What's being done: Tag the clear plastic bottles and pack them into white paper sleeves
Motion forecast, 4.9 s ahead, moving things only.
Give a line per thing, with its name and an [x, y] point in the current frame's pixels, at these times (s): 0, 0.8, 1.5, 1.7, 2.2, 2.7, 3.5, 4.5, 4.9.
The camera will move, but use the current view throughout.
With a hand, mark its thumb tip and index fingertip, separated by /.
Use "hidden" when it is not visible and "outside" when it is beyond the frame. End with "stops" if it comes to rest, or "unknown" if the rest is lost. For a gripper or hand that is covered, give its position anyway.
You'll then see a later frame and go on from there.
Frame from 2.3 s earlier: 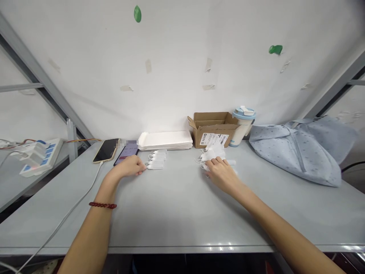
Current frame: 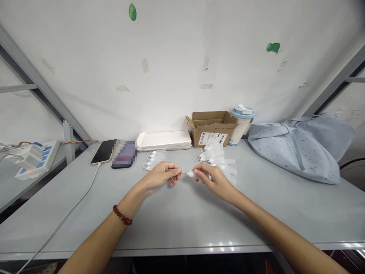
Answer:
clear plastic bottle with white cap: [193, 174] [192, 175] [192, 176] [192, 177] [192, 178] [193, 175] [157, 152] stops
left hand: [183, 169]/[182, 178] [185, 171]/[181, 179] [186, 172]/[183, 178] [187, 174]/[183, 180] [187, 175]/[184, 181] [187, 172]/[185, 180] [150, 152]/[149, 157] [164, 155]/[166, 153] [171, 159]/[173, 159]
right hand: [195, 171]/[193, 175] [196, 171]/[193, 176] [194, 173]/[193, 178] [194, 174]/[193, 180] [193, 174]/[192, 180] [195, 171]/[194, 177] [210, 171]/[208, 170] [221, 177]/[220, 175] [218, 181]/[215, 185]

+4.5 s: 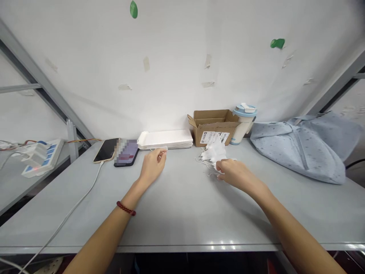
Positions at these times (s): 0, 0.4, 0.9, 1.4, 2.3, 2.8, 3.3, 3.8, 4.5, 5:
clear plastic bottle with white cap: hidden [216, 179] [198, 173] [198, 170] [196, 173] [195, 174] [195, 177] [195, 178] [195, 176] [162, 152]
left hand: [165, 154]/[167, 152] [173, 158]/[174, 158] [188, 169]/[190, 170] [187, 169]/[189, 168] [188, 170]/[188, 174] [189, 171]/[188, 175] [189, 176]/[188, 180] [189, 176]/[189, 180] [189, 176]/[188, 179] [153, 152]/[154, 155]
right hand: [223, 176]/[222, 174] [219, 181]/[217, 184] [199, 174]/[193, 173] [198, 171]/[195, 168] [196, 173]/[192, 174] [195, 175]/[191, 175] [194, 177]/[191, 177] [194, 177]/[190, 176] [193, 177]/[190, 177] [210, 161]/[206, 159]

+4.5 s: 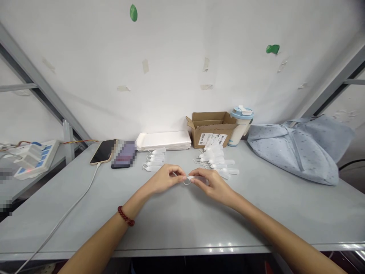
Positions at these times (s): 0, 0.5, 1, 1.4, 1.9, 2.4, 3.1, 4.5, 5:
clear plastic bottle with white cap: [194, 178] [160, 154] stops
clear plastic bottle with white cap: hidden [204, 159] [204, 160] [202, 161] [196, 165] [195, 166] [195, 168] [195, 170] [193, 173]
left hand: [188, 178]/[187, 181] [152, 154]/[152, 157] [152, 154]/[153, 154] [174, 165]/[176, 164] [182, 168]/[183, 170] [184, 168]/[184, 173] [184, 170]/[184, 174] [188, 175]/[187, 178] [186, 174]/[184, 179]
right hand: [192, 179]/[188, 179] [209, 163]/[204, 160] [212, 162]/[206, 159] [205, 162]/[200, 159] [200, 163]/[197, 164] [200, 164]/[196, 166] [199, 165]/[196, 169] [199, 168]/[196, 168] [197, 170]/[194, 171]

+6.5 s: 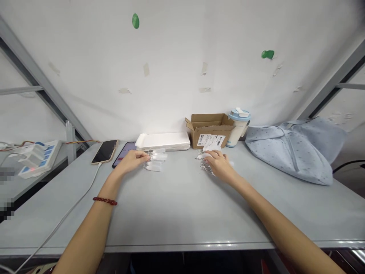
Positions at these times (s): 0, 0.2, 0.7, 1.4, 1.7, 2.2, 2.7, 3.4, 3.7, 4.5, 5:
clear plastic bottle with white cap: [204, 156] [204, 156] [204, 156] [201, 158] [196, 162] [195, 164] [194, 165] [192, 169] [191, 171] [191, 173] [158, 164]
left hand: [152, 158]/[151, 161] [151, 158]/[150, 161] [146, 154]/[147, 157] [166, 155]/[165, 158] [183, 169]/[183, 167] [185, 171]/[184, 177] [182, 167]/[182, 172] [184, 170]/[182, 176] [184, 171]/[182, 178] [186, 174]/[183, 180] [152, 157]/[148, 165]
right hand: [209, 160]/[204, 161] [208, 162]/[204, 162] [208, 162]/[205, 162] [206, 159]/[202, 161] [202, 162]/[201, 160] [200, 164]/[197, 160] [198, 165]/[196, 162] [198, 167]/[194, 165] [197, 170]/[193, 169] [196, 170]/[192, 169] [205, 164]/[204, 167]

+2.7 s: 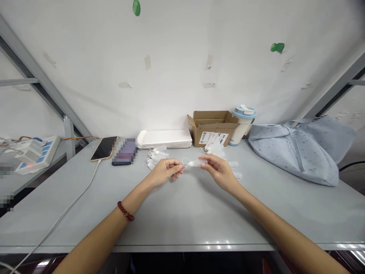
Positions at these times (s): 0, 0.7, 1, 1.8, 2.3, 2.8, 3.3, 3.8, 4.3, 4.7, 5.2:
clear plastic bottle with white cap: [151, 166] [151, 166] [151, 166] [151, 166] [151, 166] [151, 166] [146, 172] [158, 173] hidden hidden hidden
clear plastic bottle with white cap: [197, 164] [195, 167] [194, 169] [194, 171] [161, 162] [154, 161] stops
clear plastic bottle with white cap: hidden hidden hidden hidden hidden [224, 177] [219, 174] [219, 175] [207, 169] [197, 168] [195, 170]
left hand: [185, 165]/[184, 170] [186, 168]/[184, 174] [186, 170]/[184, 176] [188, 172]/[185, 178] [153, 154]/[149, 162] [147, 161]/[145, 165] [151, 165]/[143, 173] [159, 166]/[151, 176] [176, 167]/[170, 181] [183, 171]/[184, 165] [186, 170]/[184, 176]
right hand: [201, 163]/[198, 160] [200, 166]/[196, 164] [200, 168]/[195, 167] [199, 169]/[195, 168] [208, 162]/[207, 165] [215, 165]/[219, 170] [223, 175]/[231, 179] [224, 178]/[228, 180] [210, 172]/[206, 165] [199, 169]/[194, 169] [199, 166]/[195, 172]

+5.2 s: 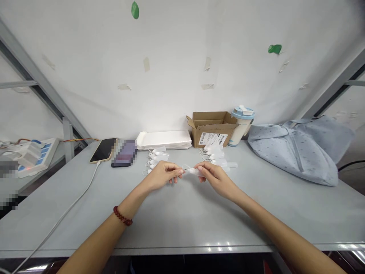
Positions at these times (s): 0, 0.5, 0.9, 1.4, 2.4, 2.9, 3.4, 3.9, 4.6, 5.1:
clear plastic bottle with white cap: [195, 171] [195, 172] [194, 173] [194, 176] [194, 180] [196, 175] [194, 177] [194, 176] [194, 179] [191, 176]
left hand: [185, 171]/[184, 177] [185, 170]/[186, 176] [186, 170]/[186, 177] [186, 175]/[186, 182] [189, 179]/[186, 187] [184, 171]/[185, 177] [186, 174]/[183, 179] [185, 172]/[181, 178] [187, 178]/[185, 182] [180, 174]/[178, 180]
right hand: [199, 167]/[195, 174] [199, 167]/[196, 175] [198, 168]/[196, 177] [196, 171]/[193, 177] [195, 174]/[192, 178] [199, 167]/[197, 175] [195, 170]/[194, 177] [196, 169]/[195, 176] [194, 171]/[195, 179] [196, 169]/[197, 177]

